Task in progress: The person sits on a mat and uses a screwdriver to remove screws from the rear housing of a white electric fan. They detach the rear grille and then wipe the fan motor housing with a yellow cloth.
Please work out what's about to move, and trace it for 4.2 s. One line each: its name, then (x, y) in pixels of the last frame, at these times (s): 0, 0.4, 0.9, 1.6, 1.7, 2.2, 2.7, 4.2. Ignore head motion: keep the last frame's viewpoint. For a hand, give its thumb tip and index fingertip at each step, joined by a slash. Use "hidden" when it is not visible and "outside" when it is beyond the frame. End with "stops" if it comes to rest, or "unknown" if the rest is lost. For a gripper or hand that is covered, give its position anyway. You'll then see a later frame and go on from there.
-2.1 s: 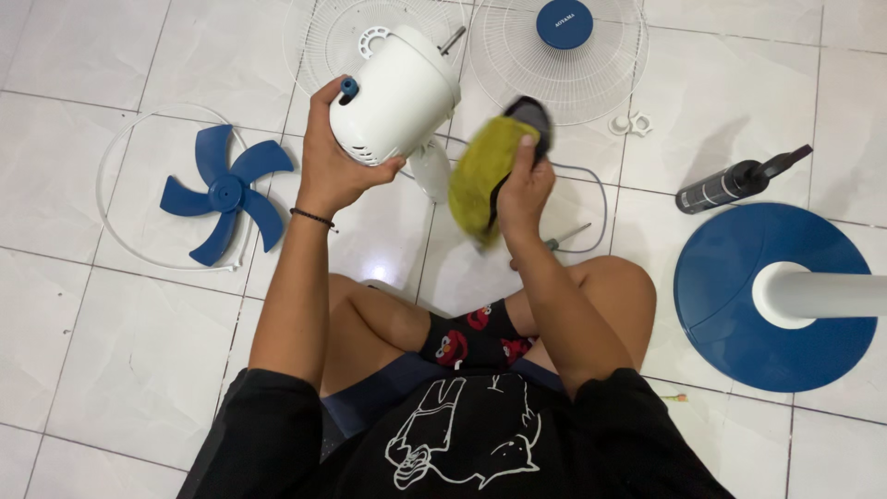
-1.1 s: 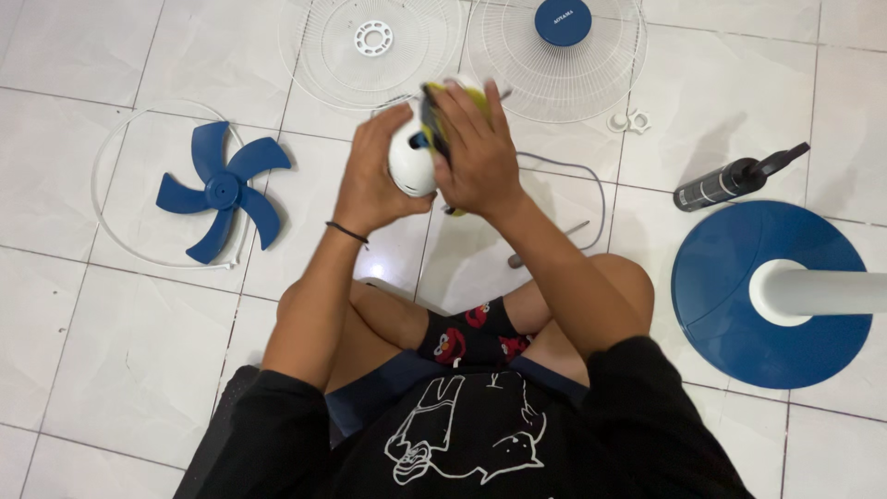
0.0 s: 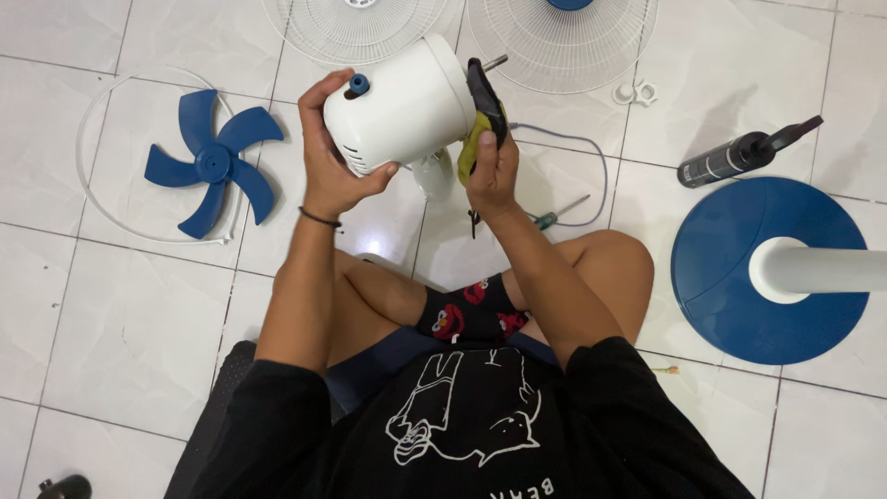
white fan motor housing: (399, 107) (408, 117) (398, 97) (404, 118) (403, 119) (409, 116) (415, 107) (381, 136)
yellow cloth: (482, 125) (480, 134) (467, 116) (455, 92) (446, 82) (466, 95) (473, 121) (423, 106)
left hand: (403, 167)/(340, 82) (413, 180)/(372, 78) (405, 153)/(354, 68) (415, 166)/(376, 83) (418, 166)/(376, 86) (418, 166)/(380, 81) (420, 172)/(385, 78) (390, 179)/(406, 100)
right hand: (487, 136)/(472, 114) (484, 143)/(483, 98) (452, 144)/(463, 104) (413, 148)/(395, 88) (420, 139)/(407, 79) (417, 139)/(401, 96) (471, 145)/(473, 108) (445, 133)/(416, 117)

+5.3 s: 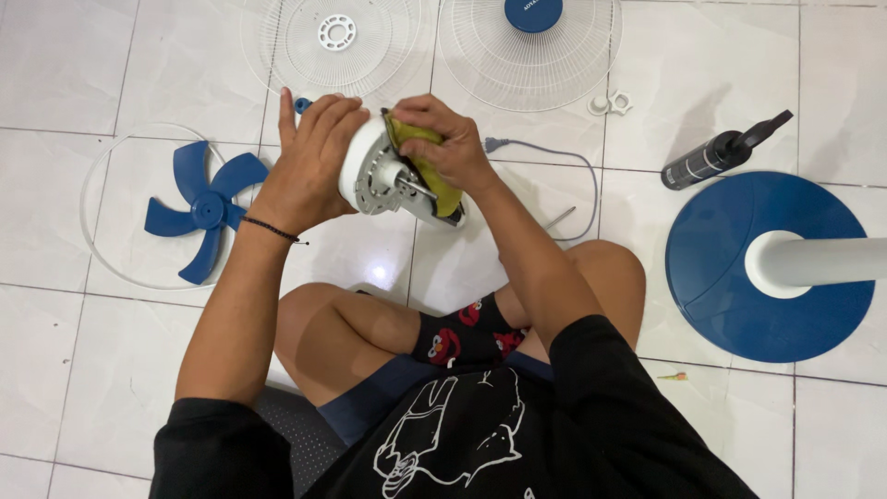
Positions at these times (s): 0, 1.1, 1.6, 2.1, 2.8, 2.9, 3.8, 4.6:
white fan motor housing: (353, 157) (374, 124) (390, 124) (412, 125) (358, 120) (350, 123) stops
yellow cloth: (427, 164) (435, 174) (461, 177) (492, 194) (425, 193) (413, 185) (435, 176) (422, 188)
left hand: (372, 205)/(367, 114) (382, 170)/(383, 73) (392, 163)/(407, 76) (416, 169)/(442, 87) (374, 172)/(367, 73) (372, 177)/(362, 77) (367, 179)/(356, 78) (366, 168)/(351, 73)
right hand: (398, 155)/(393, 119) (460, 160)/(450, 118) (465, 150)/(466, 125) (539, 161)/(534, 147) (428, 176)/(428, 164) (421, 172)/(426, 157) (434, 144)/(431, 132) (383, 165)/(381, 154)

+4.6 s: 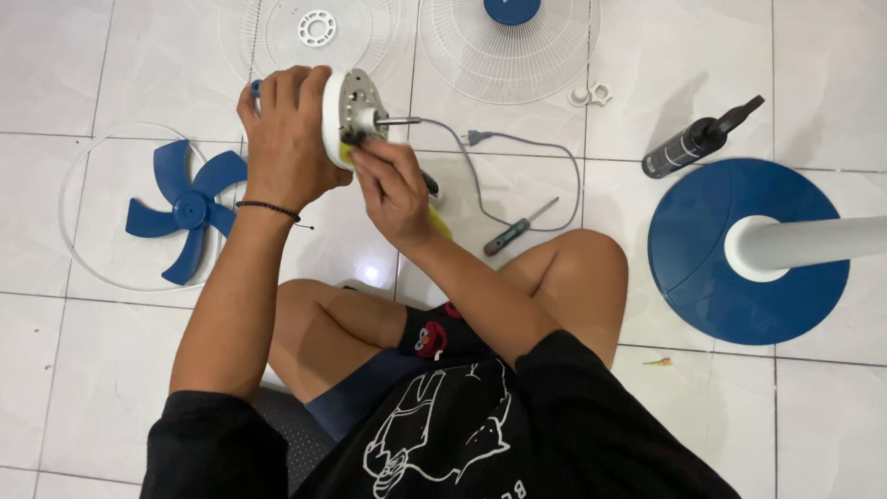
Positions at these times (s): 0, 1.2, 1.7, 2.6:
white fan motor housing: (324, 118) (396, 115) (385, 125) (392, 119)
yellow cloth: (402, 186) (472, 180) (492, 175) (427, 197)
left hand: (345, 167)/(323, 71) (408, 181)/(343, 96) (412, 179)/(340, 97) (417, 180)/(345, 106)
right hand: (361, 164)/(358, 152) (516, 117)/(508, 98) (381, 105)/(376, 82) (407, 114)/(391, 81)

